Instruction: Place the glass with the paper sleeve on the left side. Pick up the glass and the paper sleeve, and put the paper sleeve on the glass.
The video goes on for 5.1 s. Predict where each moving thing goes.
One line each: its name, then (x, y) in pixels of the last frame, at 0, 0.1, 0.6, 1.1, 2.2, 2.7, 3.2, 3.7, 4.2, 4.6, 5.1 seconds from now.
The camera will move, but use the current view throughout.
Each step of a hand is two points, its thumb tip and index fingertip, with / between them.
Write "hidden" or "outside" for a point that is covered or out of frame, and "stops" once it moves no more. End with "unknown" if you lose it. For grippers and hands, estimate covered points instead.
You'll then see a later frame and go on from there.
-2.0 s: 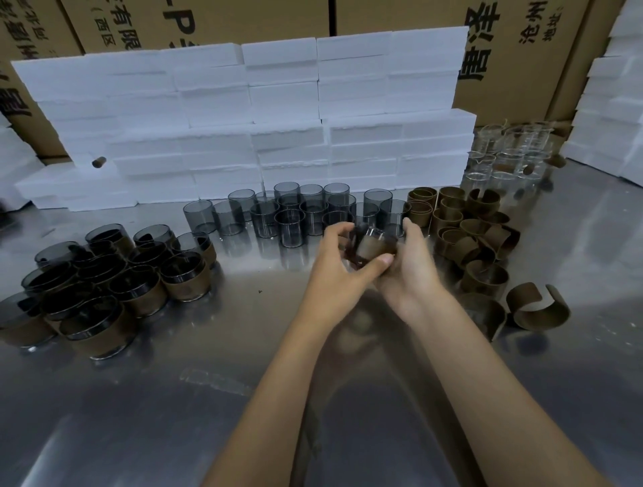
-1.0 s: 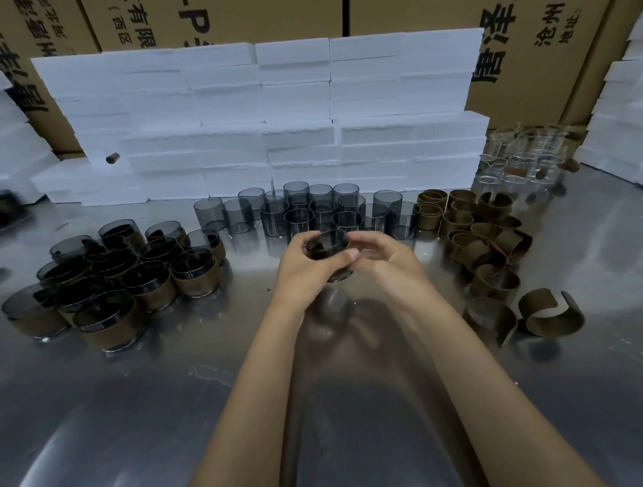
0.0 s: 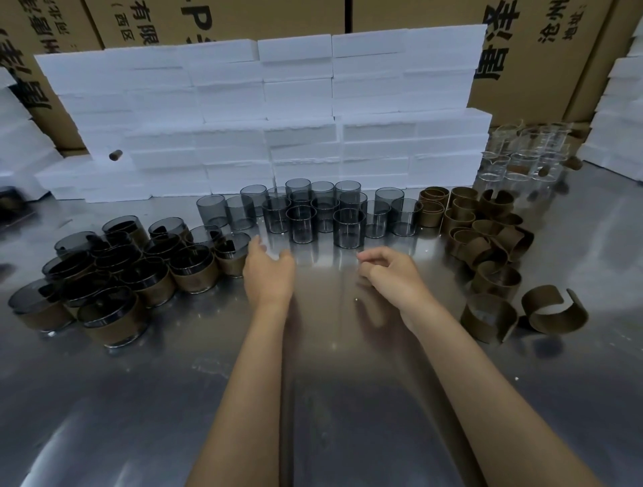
smoked glass with brown sleeve: (233, 254) (228, 253) (219, 248) stops
smoked glass cup: (212, 211) (212, 211) (212, 211) (214, 211) (371, 235) (365, 251) (365, 245) (376, 243) (381, 234) (371, 236) (373, 237)
left hand: (279, 248)/(256, 234) (272, 248)/(245, 234) (276, 252)/(267, 227) (215, 205)/(201, 200) (354, 222)/(343, 219) (341, 240)/(347, 238) (350, 215)/(375, 247) (364, 221)/(361, 221) (383, 218)/(373, 219) (347, 224)/(349, 222) (365, 215)/(371, 230)
right hand: (361, 265)/(356, 255) (361, 264)/(357, 255) (367, 262)/(358, 258) (359, 256)/(353, 262) (383, 212)/(354, 232) (386, 235)/(365, 251) (372, 212)/(357, 236) (397, 225)/(371, 244) (384, 207)/(354, 229) (392, 226)/(367, 232) (388, 231)/(382, 222)

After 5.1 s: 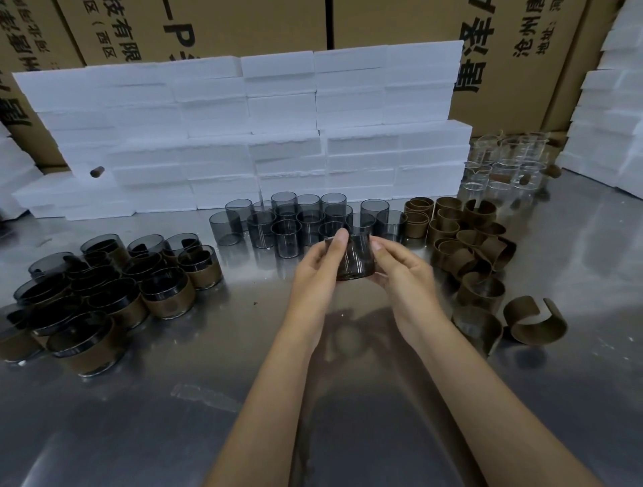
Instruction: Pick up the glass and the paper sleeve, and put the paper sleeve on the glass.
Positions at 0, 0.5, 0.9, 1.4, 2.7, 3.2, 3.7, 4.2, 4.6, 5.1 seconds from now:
smoked glass cup: (354, 255) (369, 251) (350, 263) (360, 252) (351, 261) (338, 258) (347, 263) (340, 267) (348, 269) (353, 260)
brown paper sleeve: (460, 261) (460, 261) (460, 261) (460, 261) (460, 261) (450, 265) (440, 269) (356, 266) (359, 266) (352, 267)
left hand: (348, 231)/(355, 245) (371, 274)/(363, 233) (372, 250)/(349, 242) (376, 265)/(364, 225) (336, 249)/(361, 252) (322, 242)/(344, 248) (338, 246)/(352, 254) (338, 243)/(349, 249) (372, 251)/(362, 247) (358, 242)/(352, 242)
right hand: (372, 246)/(366, 236) (383, 231)/(359, 244) (363, 239)/(346, 254) (378, 232)/(359, 245) (365, 232)/(348, 248) (422, 235)/(407, 225) (451, 264)/(456, 248) (370, 254)/(350, 243) (365, 253)/(356, 233) (353, 238)/(358, 229)

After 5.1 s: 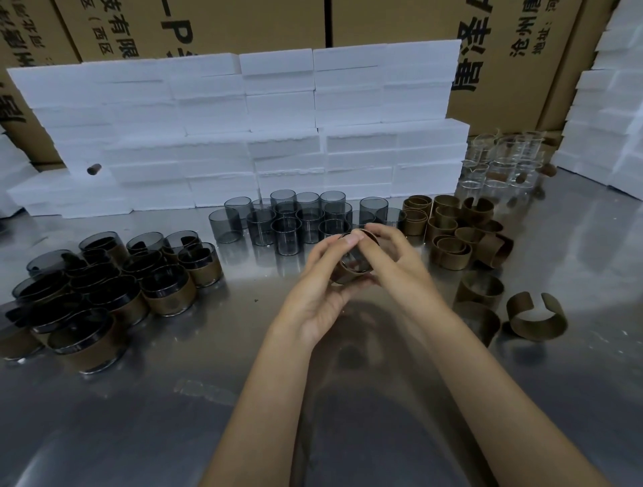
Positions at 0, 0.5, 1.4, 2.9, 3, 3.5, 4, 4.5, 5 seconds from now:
smoked glass cup: (354, 256) (353, 263) (340, 263) (369, 293) (371, 287) (385, 283) (389, 271) (352, 234) (351, 242)
brown paper sleeve: (353, 263) (351, 268) (340, 265) (369, 282) (372, 281) (387, 285) (396, 273) (352, 235) (351, 246)
left hand: (360, 239)/(353, 238) (360, 245)/(358, 246) (305, 231)/(334, 253) (344, 224)/(355, 272) (349, 221)/(362, 271) (328, 223)/(365, 254) (395, 260)/(381, 238) (330, 239)/(336, 228) (339, 237)/(340, 232)
right hand: (354, 234)/(358, 226) (367, 223)/(338, 247) (350, 238)/(348, 243) (360, 246)/(365, 262) (360, 242)/(348, 261) (380, 262)/(350, 267) (391, 242)/(370, 247) (371, 234)/(348, 236) (365, 240)/(355, 228)

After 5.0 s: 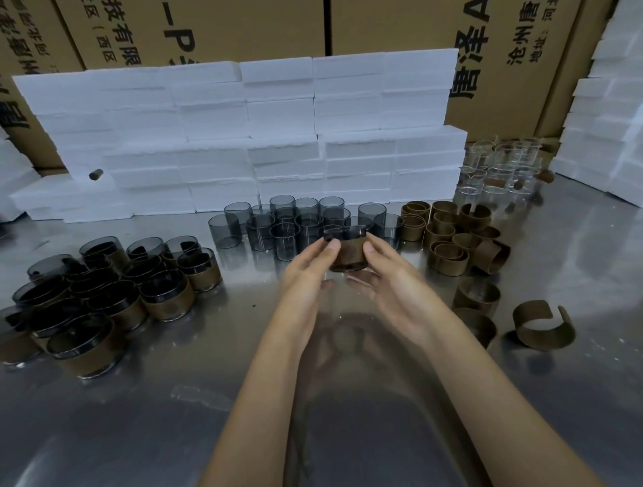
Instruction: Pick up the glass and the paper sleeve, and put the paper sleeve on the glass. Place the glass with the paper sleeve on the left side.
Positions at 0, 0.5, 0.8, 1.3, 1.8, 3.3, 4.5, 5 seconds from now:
smoked glass cup: (348, 249) (290, 276) (240, 278) (208, 286) (199, 288) stops
smoked glass cup: (225, 231) (225, 231) (225, 231) (225, 231) (225, 229) (365, 261) (356, 255) (357, 255)
brown paper sleeve: (348, 253) (288, 271) (256, 281) (208, 295) (201, 295) stops
left hand: (336, 243)/(338, 238) (310, 269)/(278, 253) (259, 273)/(224, 245) (255, 274)/(240, 254) (247, 235)/(243, 214) (344, 255)/(352, 254) (338, 251)/(334, 246) (354, 240)/(341, 247)
right hand: (362, 246)/(352, 234) (339, 278)/(343, 255) (346, 278)/(348, 264) (358, 276)/(353, 271) (367, 274)/(356, 274) (378, 227)/(355, 248) (368, 233)/(345, 250) (365, 239)/(358, 235)

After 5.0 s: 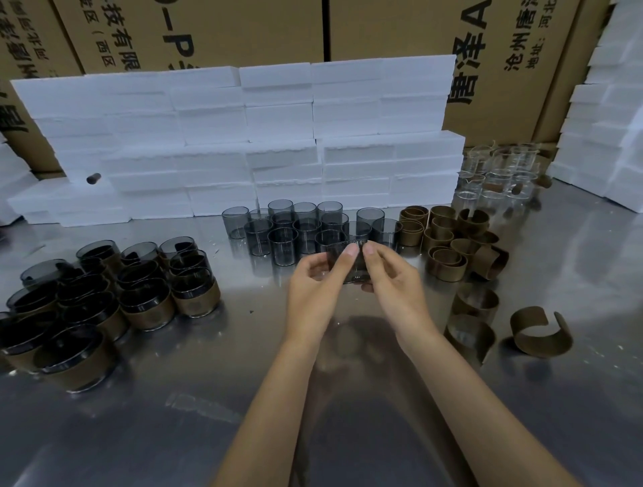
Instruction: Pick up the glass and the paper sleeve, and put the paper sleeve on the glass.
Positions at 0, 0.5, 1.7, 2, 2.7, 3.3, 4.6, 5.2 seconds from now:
smoked glass cup: (356, 261) (355, 261) (347, 270) (352, 266) (358, 262) (358, 260) (347, 272) (339, 272)
brown paper sleeve: (447, 258) (447, 258) (447, 258) (447, 258) (447, 258) (447, 258) (440, 263) (386, 274)
brown paper sleeve: (446, 268) (446, 268) (446, 268) (446, 268) (446, 268) (446, 268) hidden (381, 281)
left hand: (352, 246)/(340, 252) (340, 245)/(346, 253) (340, 240)/(366, 258) (331, 242)/(359, 254) (360, 276)/(349, 243) (340, 260)/(345, 236) (350, 254)/(354, 259) (341, 256)/(345, 261)
right hand: (364, 245)/(357, 241) (346, 246)/(336, 251) (358, 241)/(330, 263) (375, 244)/(343, 262) (378, 249)/(356, 259) (373, 253)/(353, 260) (417, 276)/(434, 259) (390, 282)/(388, 280)

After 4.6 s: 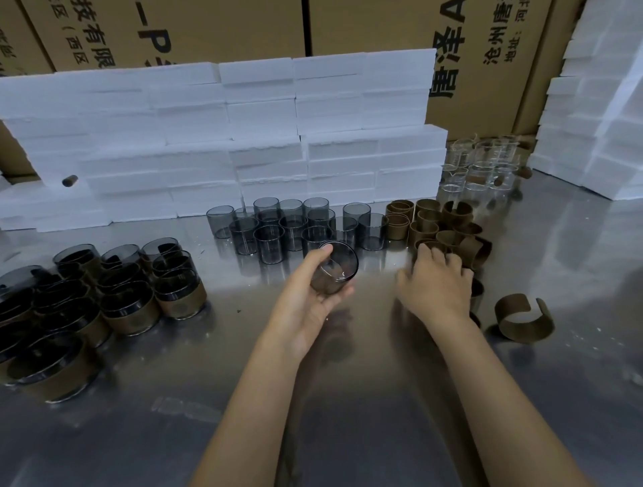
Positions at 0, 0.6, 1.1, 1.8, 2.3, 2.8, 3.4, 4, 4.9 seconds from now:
smoked glass cup: (334, 267) (326, 267) (324, 269) (321, 259) (337, 263) (338, 265) (344, 262) (329, 284) (355, 302)
brown paper sleeve: (426, 255) (373, 268) (353, 231) (321, 260) (338, 271) (339, 275) (344, 271) (329, 285) (354, 293)
brown paper sleeve: hidden (366, 274) (383, 269) stops
left hand: (336, 249)/(341, 253) (328, 251)/(332, 256) (324, 250)/(331, 252) (321, 241)/(321, 246) (354, 255)/(342, 247) (346, 256)/(339, 244) (350, 267)/(342, 245) (313, 248)/(323, 258) (323, 249)/(339, 290)
right hand: (404, 268)/(420, 251) (378, 276)/(375, 274) (368, 245)/(364, 242) (329, 275)/(330, 274) (338, 229)/(337, 234) (349, 226)/(326, 244) (359, 230)/(336, 250) (359, 235)/(335, 256) (341, 257)/(337, 266)

